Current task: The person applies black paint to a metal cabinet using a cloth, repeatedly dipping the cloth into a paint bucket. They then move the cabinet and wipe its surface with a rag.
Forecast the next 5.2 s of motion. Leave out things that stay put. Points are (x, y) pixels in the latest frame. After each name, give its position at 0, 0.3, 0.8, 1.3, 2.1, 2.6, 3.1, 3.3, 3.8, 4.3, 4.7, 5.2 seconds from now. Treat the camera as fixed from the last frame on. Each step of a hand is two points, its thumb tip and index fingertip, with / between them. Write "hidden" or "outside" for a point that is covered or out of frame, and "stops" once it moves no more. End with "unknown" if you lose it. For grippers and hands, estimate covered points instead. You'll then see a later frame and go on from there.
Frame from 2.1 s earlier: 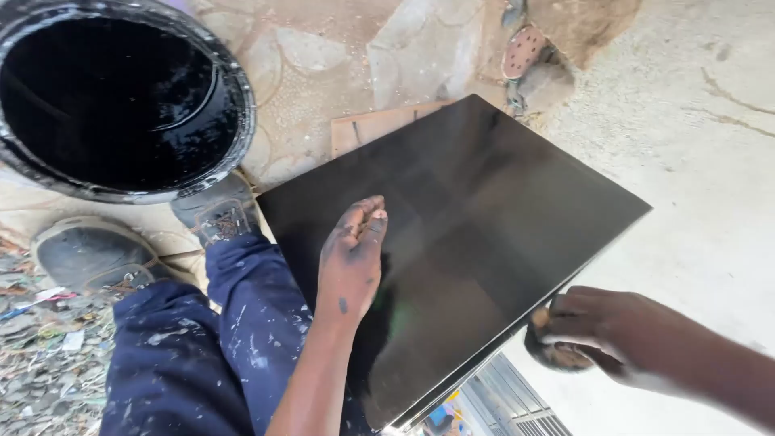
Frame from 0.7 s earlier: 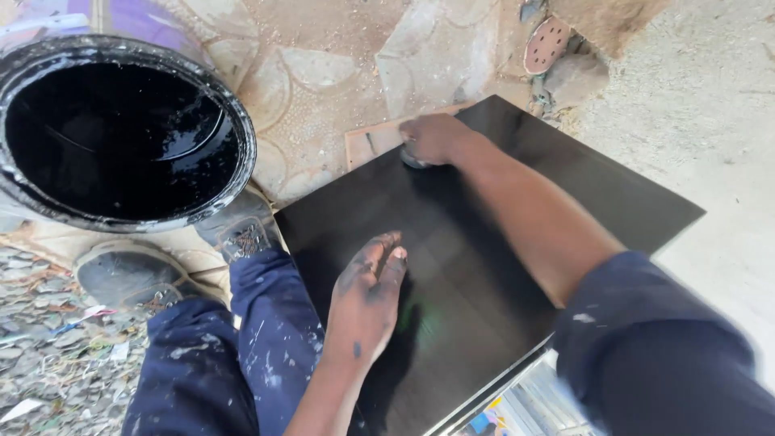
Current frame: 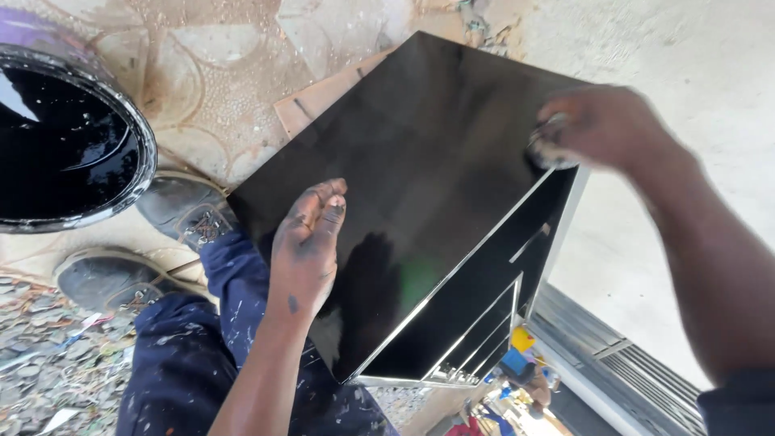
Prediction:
paint-soaked cloth pad: (549, 145) (340, 359) (547, 189) (571, 155) (460, 282) (361, 357) (144, 242) (167, 213) (334, 28) outside outside outside
purple bucket of black paint: (54, 133) (54, 133) (54, 133) (54, 133) (54, 133) (54, 133) (28, 109) (41, 108) outside outside stops
left hand: (336, 201)/(342, 185) (285, 245)/(296, 223) (441, 310)/(435, 279) (481, 308)/(462, 282) (463, 308)/(441, 287) (57, 277)/outside outside outside outside outside outside outside
right hand: (549, 142)/(540, 125) (344, 382)/(339, 360) (559, 196)/(549, 211) (576, 152)/(590, 147) (479, 264)/(476, 274) (369, 351)/(370, 335) (165, 231)/(162, 205) (196, 208)/(189, 185) (341, 43)/(368, 17) outside outside outside

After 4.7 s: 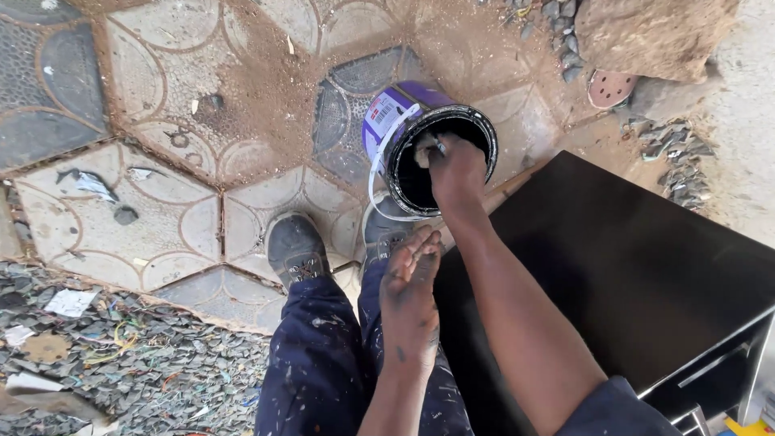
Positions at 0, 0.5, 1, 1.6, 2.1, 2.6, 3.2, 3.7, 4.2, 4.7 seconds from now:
paint-soaked cloth pad: (427, 149) (424, 141) (426, 162) (443, 206) (656, 242) (642, 263) (586, 171) (700, 238) (609, 181) (757, 289)
left hand: (434, 243)/(433, 228) (413, 246)/(413, 238) (398, 244)/(401, 237) (376, 251)/(379, 240) (486, 254)/(490, 241) (539, 249)/(539, 244) (562, 226)/(560, 225) (589, 208)/(581, 211) (577, 209)/(575, 212) (572, 190)/(570, 192)
right hand: (437, 152)/(439, 137) (423, 146)/(426, 139) (436, 158)/(428, 149) (434, 181)/(426, 187) (668, 237)/(640, 203) (645, 259)/(639, 253) (589, 169)/(587, 167) (710, 247)/(683, 238) (601, 186)/(601, 176) (755, 293)/outside

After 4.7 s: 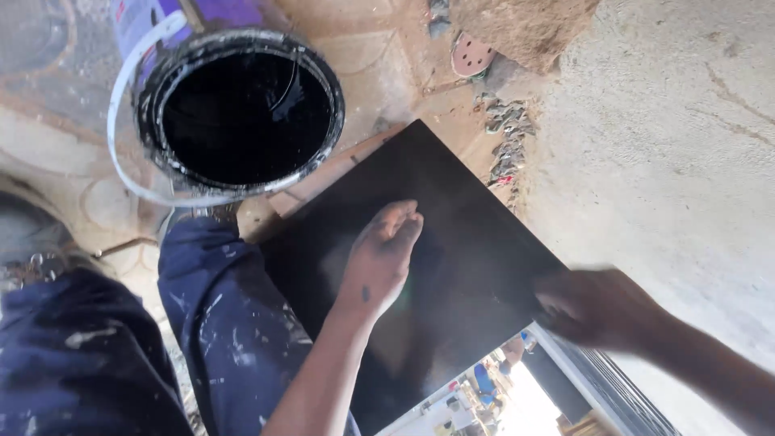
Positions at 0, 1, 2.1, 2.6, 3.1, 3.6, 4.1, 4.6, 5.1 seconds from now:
paint-soaked cloth pad: (545, 309) (516, 312) (361, 162) (562, 418) (595, 334) (489, 343) (481, 398) outside (496, 297)
left hand: (414, 218)/(414, 204) (378, 231)/(378, 219) (322, 243)/(328, 228) (335, 404)/(346, 353) outside/(369, 398) (396, 399)/(384, 361) (406, 398)/(392, 359) (381, 395)/(372, 362) (368, 396)/(366, 369)
right hand: (543, 313)/(558, 310) (527, 325)/(511, 309) (362, 163)/(365, 151) (565, 421)/(560, 420) (603, 340)/(614, 336) (518, 356)/(512, 340) (491, 402)/(495, 399) outside (523, 327)/(521, 347)

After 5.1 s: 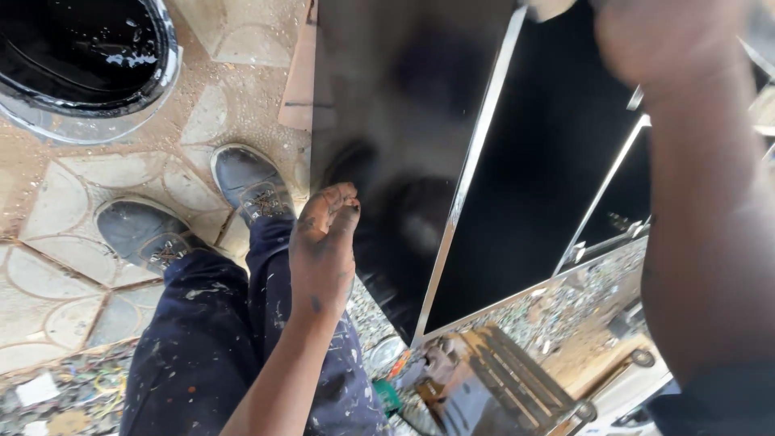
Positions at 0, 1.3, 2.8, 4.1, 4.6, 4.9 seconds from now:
paint-soaked cloth pad: (547, 7) (484, 240) outside (169, 129) (543, 185) outside
left hand: (350, 209)/(357, 190) (357, 188)/(362, 182) (65, 166)/(79, 143) (112, 209)/(116, 196) (324, 250)/(350, 256) (390, 277)/(410, 281)
right hand: (645, 13)/(636, 38) (500, 224)/(495, 228) outside (182, 115)/(178, 94) (577, 181)/(563, 171) outside

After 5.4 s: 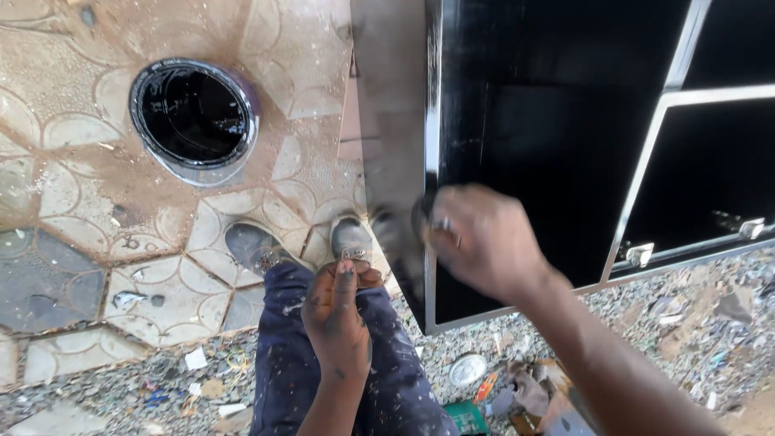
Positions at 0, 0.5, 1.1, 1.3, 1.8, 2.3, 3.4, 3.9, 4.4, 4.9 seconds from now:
paint-soaked cloth pad: (427, 220) (443, 371) (449, 252) (441, 146) hidden hidden (248, 346) (158, 192) (176, 100) (197, 97)
left hand: (343, 265)/(366, 268) (370, 287)/(387, 290) (359, 260)/(380, 268) (342, 221)/(362, 235) (252, 164)/(288, 179) (278, 290)/(313, 296) (56, 367)/(83, 324) (58, 327)/(74, 277) (131, 233)/(158, 191) (153, 240)/(171, 201)
right hand: (433, 228)/(443, 225) (452, 370)/(458, 360) (465, 245)/(460, 245) (452, 177)/(442, 149) outside (411, 365)/(417, 371) (260, 334)/(244, 327) (159, 188)/(158, 180) (180, 95)/(180, 102) (201, 89)/(207, 95)

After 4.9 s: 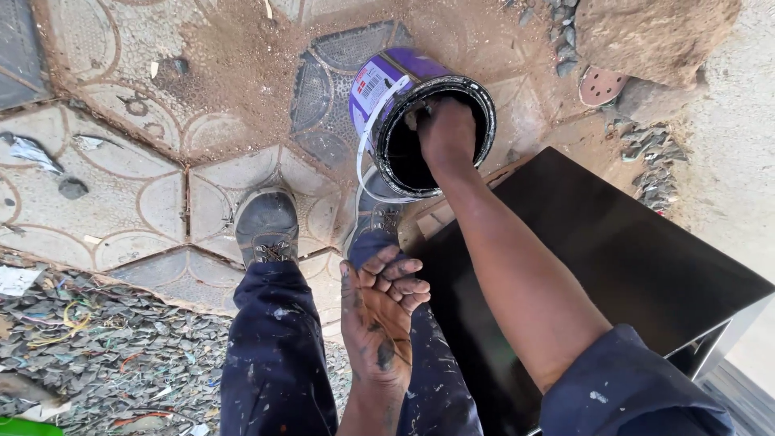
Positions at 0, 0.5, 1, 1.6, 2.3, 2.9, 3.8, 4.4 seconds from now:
paint-soaked cloth pad: (419, 117) (422, 144) (425, 157) (475, 232) (572, 289) (595, 254) (706, 369) (553, 223)
left hand: (342, 272)/(396, 251) (323, 266)/(379, 243) (315, 268)/(372, 245) (335, 262)/(387, 244) (413, 248)/(434, 247) (442, 239)/(456, 237) (478, 230)/(491, 228) (478, 250)/(486, 246)
right hand: (435, 123)/(427, 125) (434, 141)/(424, 128) (431, 135)/(427, 144) (484, 213)/(457, 208) (581, 287)/(586, 291) (591, 252)/(591, 254) (741, 369)/(715, 382) (555, 218)/(548, 203)

